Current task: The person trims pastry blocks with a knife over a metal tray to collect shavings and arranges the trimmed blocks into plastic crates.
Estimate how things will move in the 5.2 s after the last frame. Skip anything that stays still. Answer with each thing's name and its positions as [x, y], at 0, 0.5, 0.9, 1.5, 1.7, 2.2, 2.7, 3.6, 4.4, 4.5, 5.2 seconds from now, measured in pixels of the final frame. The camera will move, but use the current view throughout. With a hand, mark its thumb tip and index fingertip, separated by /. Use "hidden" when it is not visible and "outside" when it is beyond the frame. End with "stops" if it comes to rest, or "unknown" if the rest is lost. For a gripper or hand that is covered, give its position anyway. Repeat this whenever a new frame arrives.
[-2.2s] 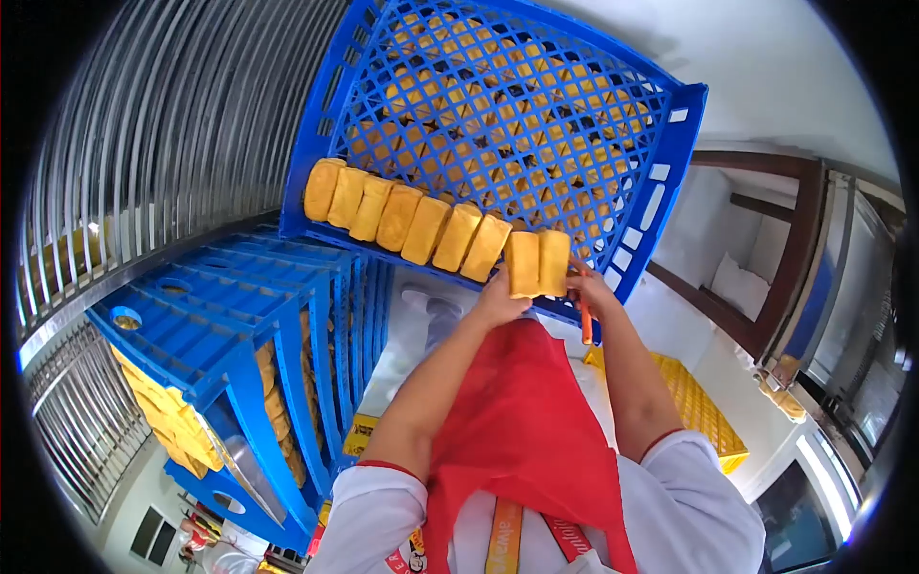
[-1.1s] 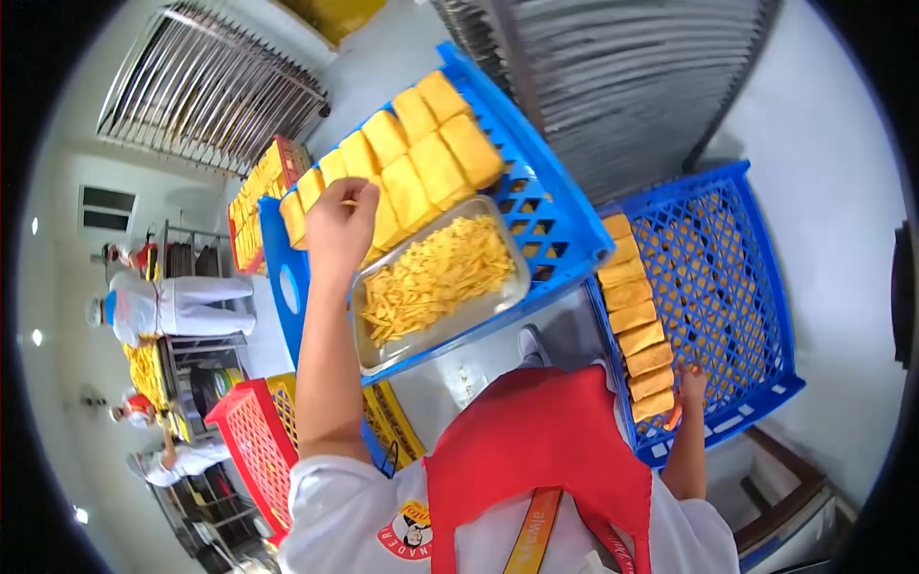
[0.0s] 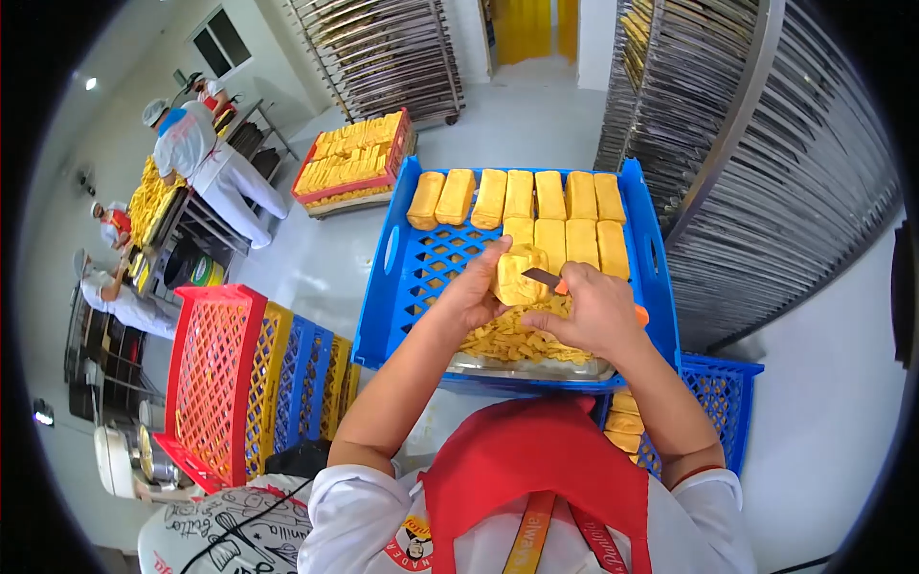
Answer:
orange-handled knife: [586, 294] [598, 314] [602, 304] [569, 266] [583, 289] [616, 349] [575, 289] [566, 298] hidden hidden [672, 375]
yellow pastry block: [520, 277] [525, 291] [536, 287] [527, 294] [523, 280] [521, 270] [530, 294] [524, 307] [543, 289] [544, 289] [638, 295]
left hand: [507, 236]/[526, 248] [511, 249]/[504, 256] [526, 254]/[506, 250] [531, 288]/[517, 233] [524, 270]/[509, 218] [521, 265]/[496, 216] [519, 327]/[529, 274] [520, 321]/[526, 262] [530, 317]/[537, 273] [532, 315]/[537, 273] [596, 294]/[584, 235]
right hand: [525, 323]/[570, 292] [537, 318]/[579, 306] [557, 307]/[578, 334] [567, 258]/[567, 281] [551, 280]/[557, 305] [529, 344]/[563, 352] [537, 340]/[580, 304] [536, 308]/[560, 299] [548, 306]/[569, 324] [544, 309]/[569, 330] [650, 345]/[648, 303]

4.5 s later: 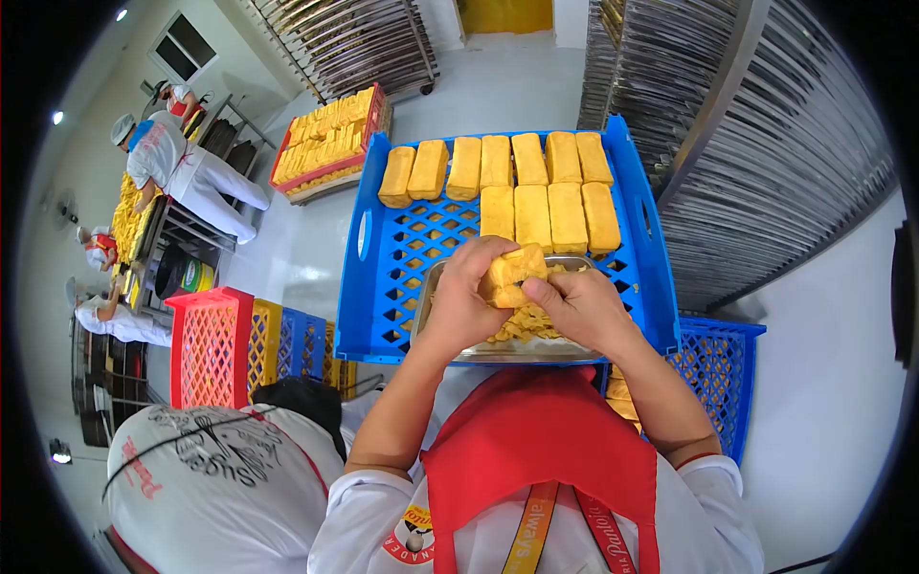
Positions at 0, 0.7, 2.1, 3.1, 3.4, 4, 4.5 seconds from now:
orange-handled knife: hidden [670, 360] [652, 473] [657, 353] [654, 360] [653, 354] [652, 361]
stack of blue plastic crates: [505, 247] [505, 247] [481, 273] [495, 272] stops
yellow pastry block: [517, 276] [627, 282] [635, 509] hidden hidden hidden hidden
left hand: [512, 297]/[514, 252] [579, 274]/[564, 206] [330, 275]/[295, 270] [353, 255]/[340, 249] [356, 241]/[350, 232] [330, 304]/[318, 316] [330, 303]/[318, 316]
right hand: [524, 290]/[556, 310] [645, 329]/[641, 278] [669, 430]/[656, 434] [642, 343]/[659, 321] stops

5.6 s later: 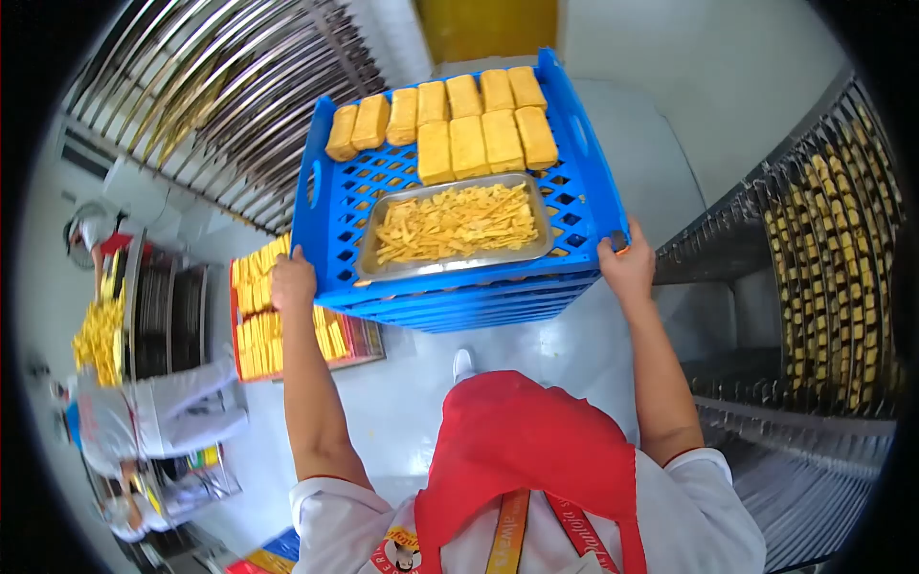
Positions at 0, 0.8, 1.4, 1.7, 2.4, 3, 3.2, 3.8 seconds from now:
orange-handled knife: [622, 248] [619, 260] [358, 273] [347, 305] [492, 536] [214, 462] [229, 476] [257, 535]
stack of blue plastic crates: [452, 187] [470, 180] [379, 204] [379, 204] [389, 250] [506, 300] stops
yellow pastry block: [434, 152] [433, 147] [323, 187] [279, 183] [215, 217] [202, 386] [211, 409] [203, 439]
left hand: [297, 249]/[282, 260] [440, 153]/[418, 139] [302, 165]/[341, 167] [261, 175]/[297, 165] [201, 207]/[229, 196] [188, 371]/[213, 360] [196, 399]/[222, 385] [203, 441]/[205, 412]
right hand: [606, 240]/[621, 212] [608, 253]/[624, 242] [343, 260]/[373, 293] [324, 249]/[352, 276] [481, 477]/[519, 488] [191, 439]/[220, 442] [206, 457]/[233, 456] [224, 492]/[247, 500]

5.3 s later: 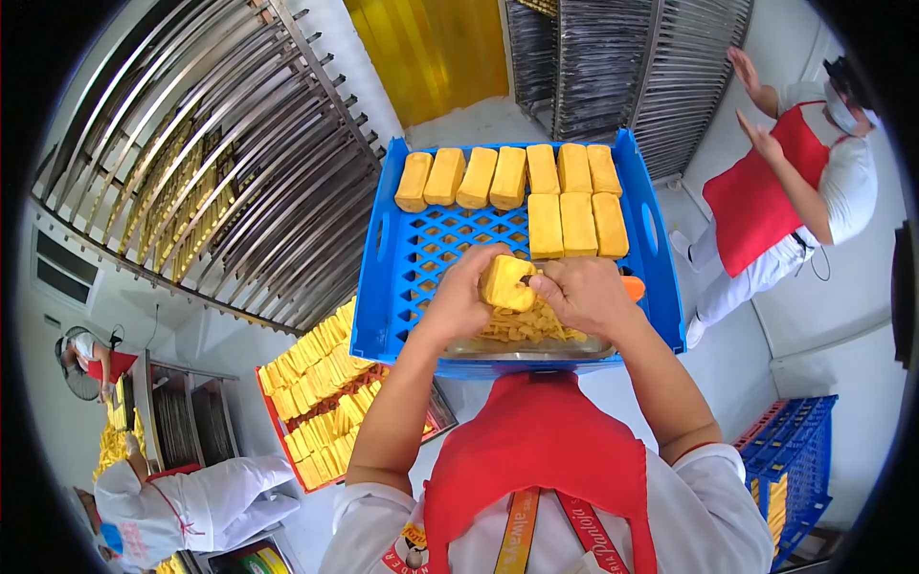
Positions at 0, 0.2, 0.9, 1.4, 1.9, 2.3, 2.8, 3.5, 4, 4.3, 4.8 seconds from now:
orange-handled knife: [596, 286] [594, 296] [613, 312] [613, 328] [621, 340] [644, 279] [613, 255] [613, 273] [618, 293] [616, 270] [596, 291]
yellow pastry block: [508, 283] [515, 285] [413, 246] [401, 278] stops
yellow pastry block: [544, 225] [544, 225] [544, 225] [545, 212] [527, 219] [540, 264] [533, 283] [539, 248] [507, 203] [498, 212] [505, 222]
yellow pastry block: [577, 224] [577, 224] [577, 224] [579, 223] [558, 221] [534, 213] [530, 224] [513, 200] [491, 224] [519, 264] [521, 276]
left hand: [492, 300]/[506, 254] [495, 293]/[512, 256] [428, 259]/[391, 219] [590, 229]/[536, 205] [567, 234]/[529, 179] [521, 183]/[544, 200] [523, 197]/[551, 221] [492, 175]/[531, 186] [508, 246]/[476, 178] [510, 302]/[496, 213] [506, 309]/[514, 232]
right hand: [534, 280]/[556, 284] [529, 291]/[559, 303] [563, 298]/[591, 310] [600, 311]/[609, 323] [610, 325]/[613, 333] [591, 252]/[607, 264] [544, 259]/[576, 253] [553, 255]/[578, 263] [558, 287]/[593, 294] [569, 246]/[580, 268] [552, 283]/[568, 299]

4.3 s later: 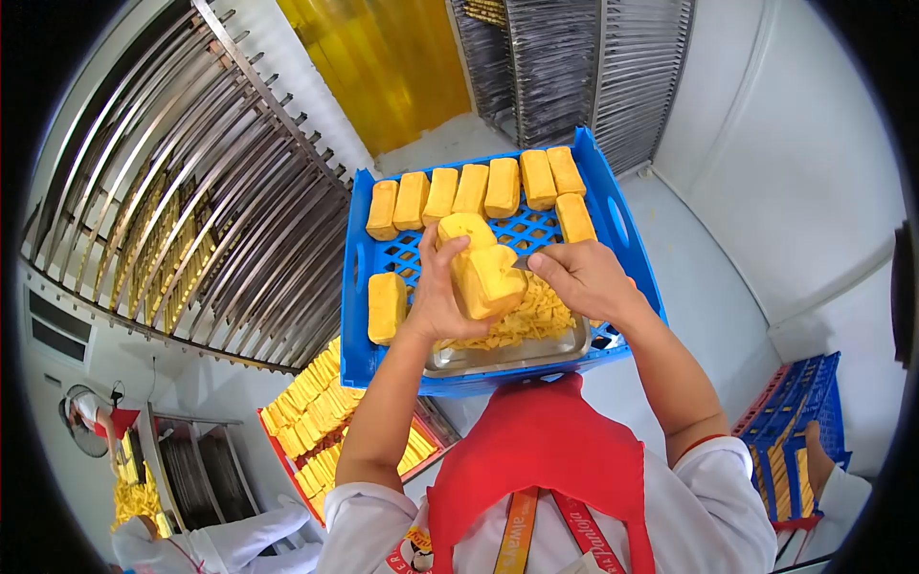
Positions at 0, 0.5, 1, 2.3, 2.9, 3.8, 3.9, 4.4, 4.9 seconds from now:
orange-handled knife: [582, 274] [568, 296] [555, 281] [547, 269] [573, 270] [564, 287] [567, 288] [601, 295] [590, 326]
yellow pastry block: [465, 235] [473, 243] [459, 235] [487, 269] [478, 263] [471, 243] [464, 234] [479, 225] [437, 212]
yellow pastry block: [491, 281] [494, 291] [485, 273] [505, 317] [493, 314] [490, 286] [484, 273] [499, 266] [448, 235]
left hand: [489, 317]/[463, 237] [487, 323]/[482, 253] [496, 312]/[455, 237] [493, 348]/[464, 245] [477, 335]/[466, 244] [481, 323]/[443, 223] [472, 306]/[438, 212] [478, 302]/[457, 204] [438, 253]/[405, 188]
right hand: [534, 259]/[548, 276] [523, 295]/[542, 306] [514, 278]/[534, 286] [505, 261]/[519, 273] [506, 275]/[529, 283] [512, 288]/[536, 297] [519, 275]/[536, 302] [543, 256]/[556, 269] [511, 333]/[525, 330]

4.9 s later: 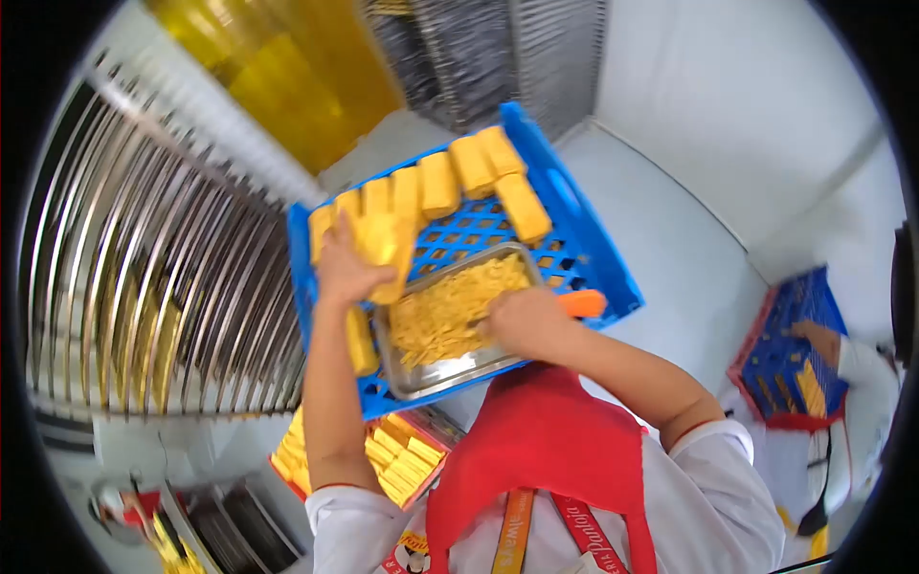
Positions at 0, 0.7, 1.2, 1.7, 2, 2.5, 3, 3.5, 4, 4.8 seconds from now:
orange-handled knife: [560, 307] [513, 282] [502, 303] [502, 303] [502, 303] [506, 325] [557, 290] [582, 305] [622, 259] [562, 272]
metal tray of shavings: [459, 317] [459, 317] [459, 317] [459, 317] [459, 317] [459, 317] [487, 316] [517, 312] [510, 291] [510, 291]
yellow pastry block: [370, 237] hidden hidden hidden [328, 253] [293, 279] [355, 318] [366, 305] stops
yellow pastry block: [388, 258] [384, 267] [400, 272] [361, 275] [314, 284] [318, 271] [367, 276] [398, 284] stops
yellow pastry block: [523, 207] [523, 207] [523, 207] [523, 207] [523, 207] [523, 207] [523, 207] [527, 211] [509, 231] [491, 276]
left hand: [386, 274]/[337, 215] [373, 263]/[368, 256] [391, 268]/[390, 250] [340, 284]/[345, 228] [312, 300]/[305, 229] [323, 269]/[290, 250] [379, 271]/[328, 264] [494, 222]/[520, 191] [528, 266]/[514, 208] [510, 309]/[487, 249]
right hand: [478, 340]/[492, 333] [523, 357]/[526, 341] [614, 340]/[620, 332] [621, 290]/[620, 264] [546, 285]/[540, 281] [507, 323]/[497, 316] [577, 308]/[578, 278] [614, 316]/[613, 291] [612, 264]/[607, 257] [521, 262]/[544, 268]

